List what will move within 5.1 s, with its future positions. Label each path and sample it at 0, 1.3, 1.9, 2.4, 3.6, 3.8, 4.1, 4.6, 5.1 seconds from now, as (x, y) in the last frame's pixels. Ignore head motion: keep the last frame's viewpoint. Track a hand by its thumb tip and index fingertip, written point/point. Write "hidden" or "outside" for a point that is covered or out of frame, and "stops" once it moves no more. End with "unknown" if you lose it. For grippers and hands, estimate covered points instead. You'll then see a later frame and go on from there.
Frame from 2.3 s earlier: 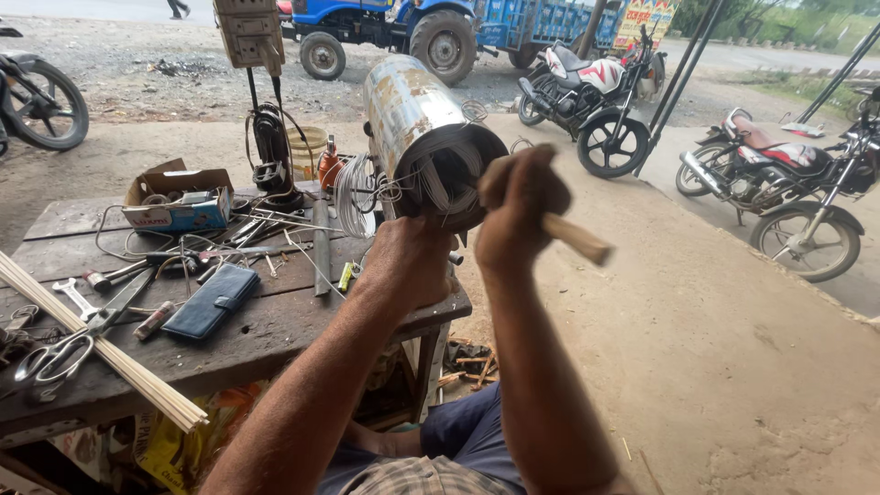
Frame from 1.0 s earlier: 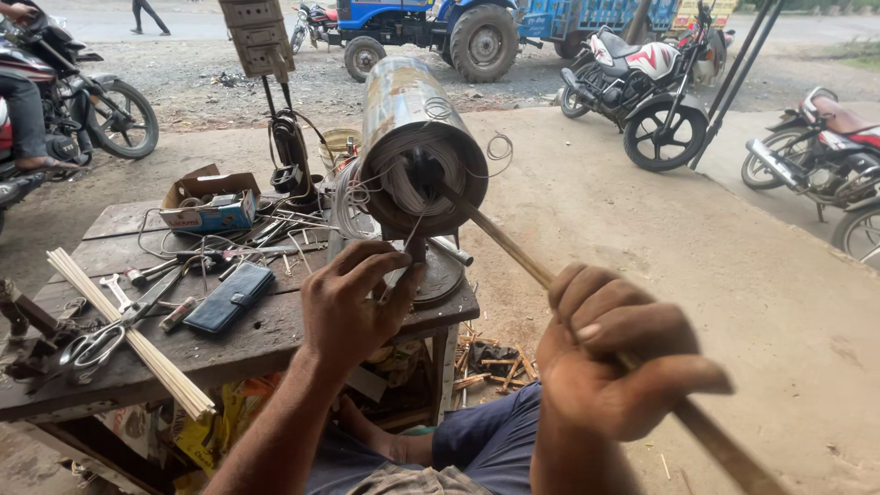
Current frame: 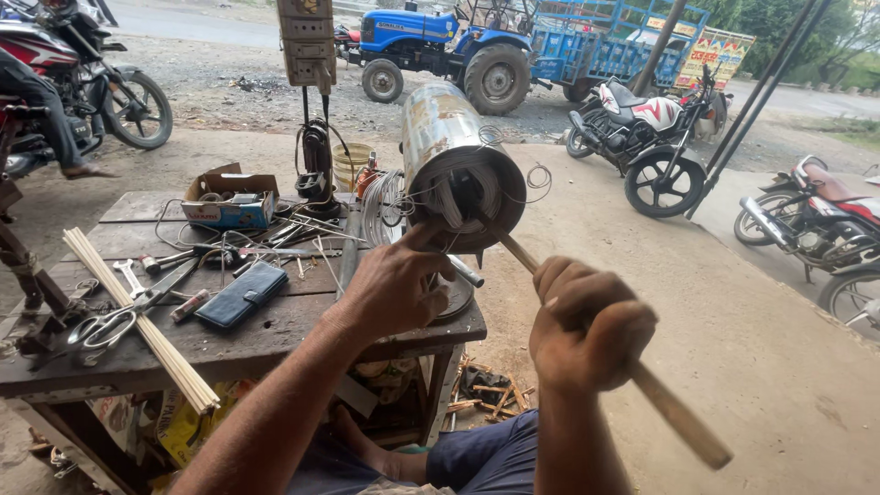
long wooden stick: (594, 330) (591, 288) (530, 205) (597, 341) (624, 240) (628, 219) (649, 277) (600, 272) (522, 204)
left hand: (441, 290)/(455, 276) (429, 304)/(447, 271) (442, 292)/(443, 276) (453, 303)/(457, 267) (452, 309)/(464, 263) (439, 305)/(460, 264) (438, 302)/(459, 265) (458, 306)/(459, 266) (465, 303)/(463, 262)
right hand: (641, 321)/(571, 319) (640, 253)/(566, 268) (526, 150)/(494, 185) (658, 371)/(586, 342) (655, 179)/(592, 232) (652, 150)/(579, 212) (694, 223)/(612, 252) (634, 219)/(576, 250) (516, 148)/(486, 187)

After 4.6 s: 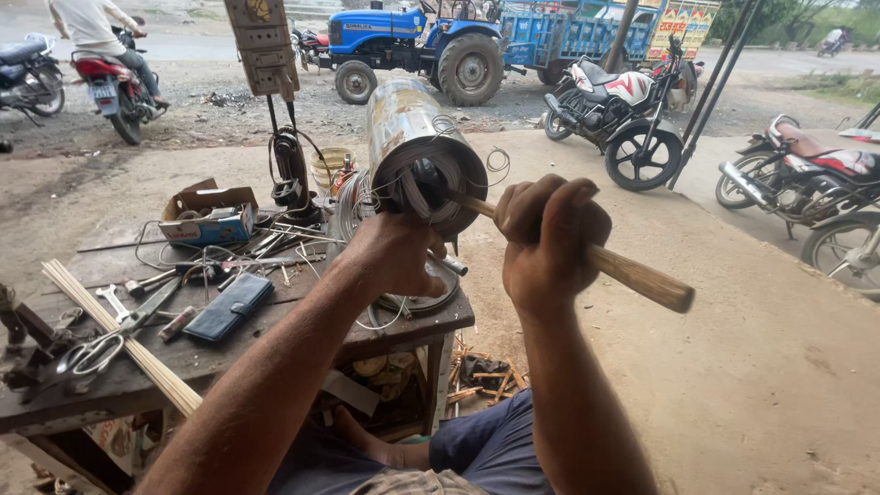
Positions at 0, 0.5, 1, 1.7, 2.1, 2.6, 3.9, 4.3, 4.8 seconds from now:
long wooden stick: (557, 245) (484, 188) (586, 288) (622, 340) (639, 344) (632, 348) (613, 233) (657, 294) (595, 276)
left hand: (437, 295)/(435, 256) (444, 292)/(439, 253) (437, 304)/(429, 270) (418, 172)/(406, 113) (422, 153)/(415, 134) (401, 146)/(389, 133) (385, 205)/(362, 205) (411, 244)/(380, 232) (410, 241)/(368, 214)
right hand: (581, 189)/(534, 227) (470, 134)/(449, 175) (641, 293)/(573, 289) (709, 354)/(593, 340) (817, 424)/(676, 399) (801, 440)/(681, 400) (734, 225)/(624, 228) (843, 380)/(750, 344) (767, 344)/(641, 304)

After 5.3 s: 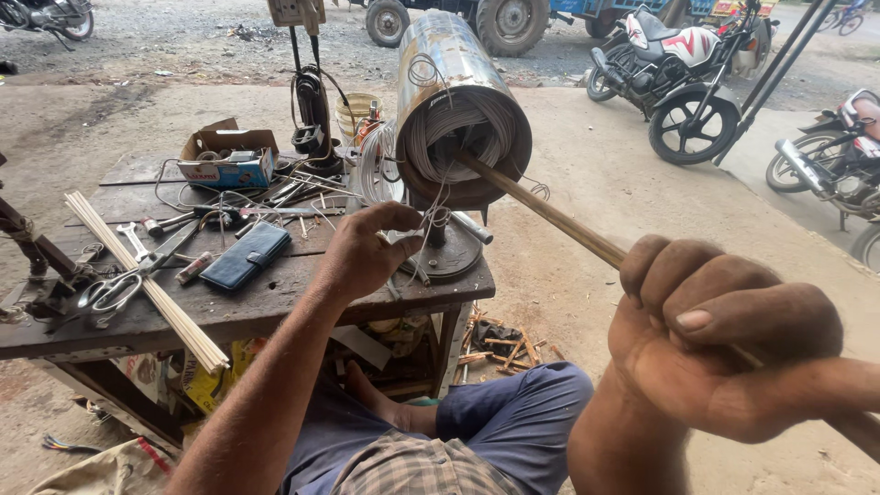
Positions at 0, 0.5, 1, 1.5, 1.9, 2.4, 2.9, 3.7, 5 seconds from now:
long wooden stick: (660, 285) (653, 287) (653, 291) (644, 289) (645, 293) (643, 292) (667, 286) (669, 293) (622, 204)
left hand: (420, 243)/(419, 223) (416, 225)/(416, 216) (423, 227)/(444, 216) (448, 231)/(448, 211) (425, 229)/(422, 224) (457, 254)/(453, 241) (429, 225)/(409, 193) (420, 211)/(400, 212) (458, 193)/(463, 181)
right hand: (843, 385)/(692, 321) (845, 380)/(683, 318) (847, 367)/(679, 318) (855, 372)/(666, 324) (851, 375)/(668, 330) (852, 378)/(662, 328) (868, 399)/(708, 315) (854, 415)/(715, 323) (727, 266)/(577, 211)

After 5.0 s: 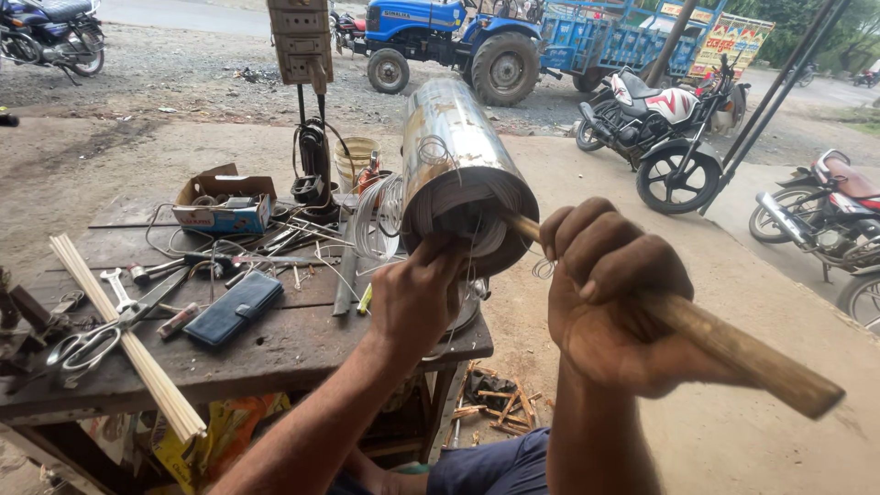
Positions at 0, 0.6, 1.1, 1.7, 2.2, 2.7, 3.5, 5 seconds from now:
long wooden stick: (639, 296) (656, 290) (631, 289) (557, 233) (649, 290) (648, 366) (670, 353) (675, 332)
left hand: (462, 260)/(467, 247) (454, 267)/(470, 248) (463, 262)/(472, 248) (462, 280)/(461, 235) (456, 286)/(459, 238) (456, 280)/(458, 233) (460, 264)/(462, 240) (454, 261)/(459, 218)
right hand: (757, 374)/(591, 298) (872, 402)/(657, 333) (724, 372)/(598, 293) (622, 285)/(529, 229) (777, 385)/(605, 297) outside/(628, 383) (818, 472)/(639, 358) (814, 438)/(642, 342)

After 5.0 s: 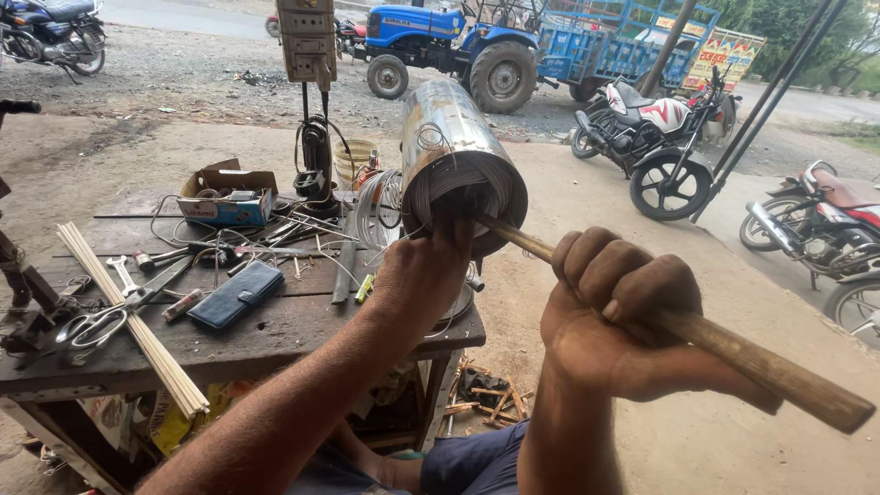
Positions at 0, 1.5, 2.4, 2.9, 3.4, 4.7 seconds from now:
long wooden stick: (646, 308) (632, 317) (549, 234) (624, 304) (608, 298) (609, 303)
left hand: (449, 250)/(455, 210) (454, 249)/(455, 228) (448, 253)/(458, 216) (459, 246)/(459, 220) (453, 253)/(458, 219) (429, 280)/(432, 268)
right hand: (762, 397)/(617, 318) (744, 414)/(611, 327) (583, 278)/(519, 229) (727, 397)/(610, 312) (673, 378)/(576, 300) (711, 404)/(591, 312)

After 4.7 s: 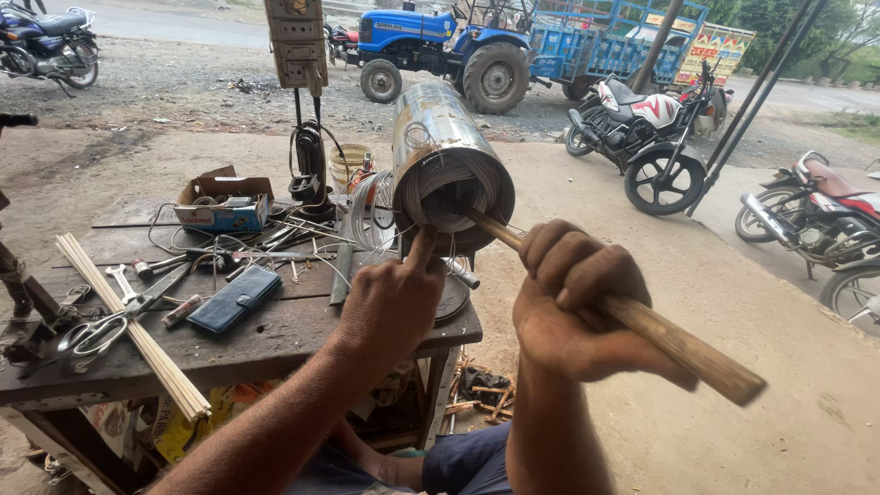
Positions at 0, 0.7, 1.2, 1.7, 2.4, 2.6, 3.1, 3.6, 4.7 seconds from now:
long wooden stick: (594, 293) (599, 266) (591, 274) (518, 211) (600, 289) (598, 285) (579, 309) (672, 230) (547, 247)
left hand: (423, 278)/(425, 266) (422, 276)/(416, 269) (425, 269)/(426, 252) (415, 281)/(428, 259) (420, 290)/(412, 288) (420, 290)/(412, 285) (422, 287)/(410, 284) (417, 276)/(418, 268) (427, 267)/(427, 265)
right hand: (692, 386)/(577, 302) (701, 347)/(583, 281) (687, 359)/(570, 287) (536, 245)/(494, 207) (701, 387)/(578, 301) (705, 377)/(576, 300) (687, 409)/(574, 326) (819, 265)/(676, 249) (590, 296)/(528, 243)

